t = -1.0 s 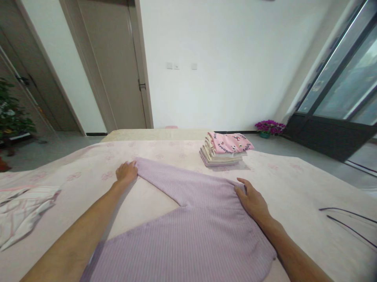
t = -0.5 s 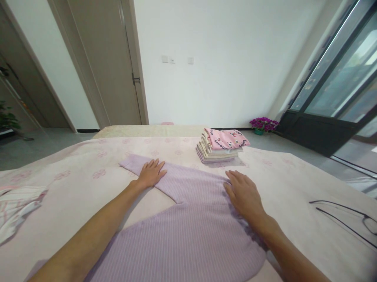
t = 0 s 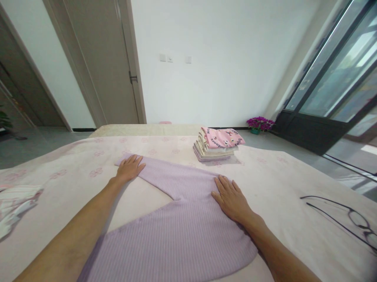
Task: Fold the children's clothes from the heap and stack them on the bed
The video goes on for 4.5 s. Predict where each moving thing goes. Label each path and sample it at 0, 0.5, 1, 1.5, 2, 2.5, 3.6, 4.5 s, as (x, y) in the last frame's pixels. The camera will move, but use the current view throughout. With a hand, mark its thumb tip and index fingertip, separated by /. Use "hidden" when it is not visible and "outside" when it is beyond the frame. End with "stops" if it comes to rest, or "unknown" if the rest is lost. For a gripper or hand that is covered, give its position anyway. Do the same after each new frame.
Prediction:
lilac ribbed children's pants: (184, 211) (182, 211) (182, 211) (182, 211) (183, 211) (188, 227) (187, 216) (182, 211)
left hand: (143, 164)/(141, 157) (175, 175)/(176, 165) (151, 160)/(148, 156) (183, 180)/(185, 170) (132, 159)/(122, 157) (192, 208)/(195, 193) (182, 194)/(183, 195) (123, 165)/(113, 152)
right hand: (214, 193)/(216, 180) (208, 197)/(203, 183) (208, 197)/(204, 183) (209, 196)/(204, 182) (208, 196)/(204, 182) (212, 192)/(207, 184) stops

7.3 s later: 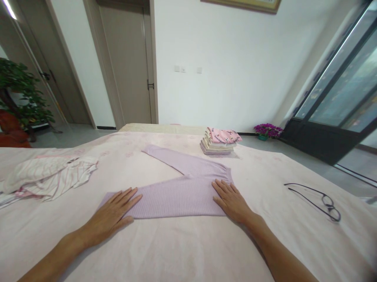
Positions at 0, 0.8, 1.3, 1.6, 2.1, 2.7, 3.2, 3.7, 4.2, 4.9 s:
left hand: (131, 217)/(141, 197) (118, 198)/(122, 188) (117, 193)/(115, 194) (115, 189)/(116, 185) (139, 208)/(145, 190) (133, 202)/(136, 187) (119, 192)/(122, 182) (118, 191)/(121, 182) stops

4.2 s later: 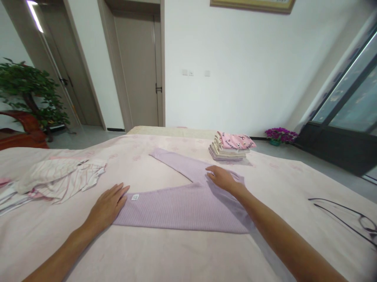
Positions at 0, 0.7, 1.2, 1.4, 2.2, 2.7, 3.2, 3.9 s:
lilac ribbed children's pants: (191, 194) (189, 194) (186, 200) (187, 202) (192, 202) (190, 204) stops
left hand: (125, 197)/(128, 188) (124, 195)/(128, 187) (124, 195)/(127, 186) (131, 191)/(136, 186) (152, 195)/(154, 194) (162, 192)/(161, 183) (128, 198)/(127, 186) (128, 190)/(128, 184)
right hand: (209, 174)/(207, 170) (202, 161)/(201, 162) (201, 218)/(199, 220) (230, 214)/(213, 205) (254, 212)/(239, 200) (251, 213)/(237, 200) (255, 212)/(241, 200) (255, 213)/(241, 200)

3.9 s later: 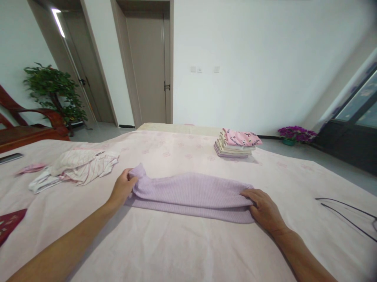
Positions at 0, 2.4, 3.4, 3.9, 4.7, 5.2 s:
lilac ribbed children's pants: (191, 193) (188, 193) (192, 179) (195, 179) stops
right hand: (255, 206)/(242, 194) (247, 184)/(248, 180) (224, 186)/(222, 177) (231, 185)/(226, 178) stops

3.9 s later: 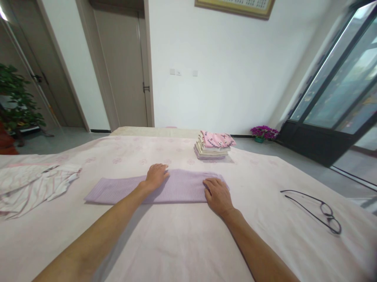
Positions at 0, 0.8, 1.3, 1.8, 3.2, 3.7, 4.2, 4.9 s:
left hand: (168, 173)/(168, 169) (178, 170)/(173, 178) (182, 172)/(179, 175) (180, 168)/(177, 173) (177, 191)/(180, 182) (175, 193)/(177, 184) (118, 193)/(119, 182) (95, 187)/(100, 177)
right hand: (207, 189)/(203, 182) (208, 188)/(204, 183) (208, 189)/(204, 184) (208, 189)/(204, 183) (223, 179)/(224, 180) (224, 178)/(225, 184) (227, 177)/(225, 183) (227, 177)/(226, 183)

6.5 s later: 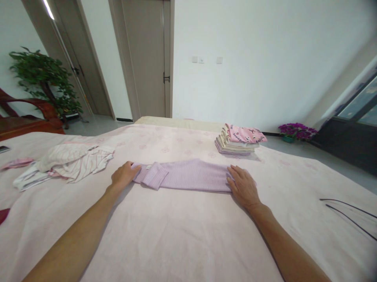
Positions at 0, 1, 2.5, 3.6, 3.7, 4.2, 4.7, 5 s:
left hand: (141, 165)/(134, 167) (132, 164)/(131, 157) (131, 167)/(130, 165) (159, 178)/(160, 168) stops
right hand: (230, 179)/(229, 169) (226, 182)/(226, 172) (226, 181)/(226, 172) (239, 183)/(233, 179) (249, 178)/(246, 173) (246, 178)/(249, 177) (246, 179)/(250, 175) (246, 179)/(249, 171)

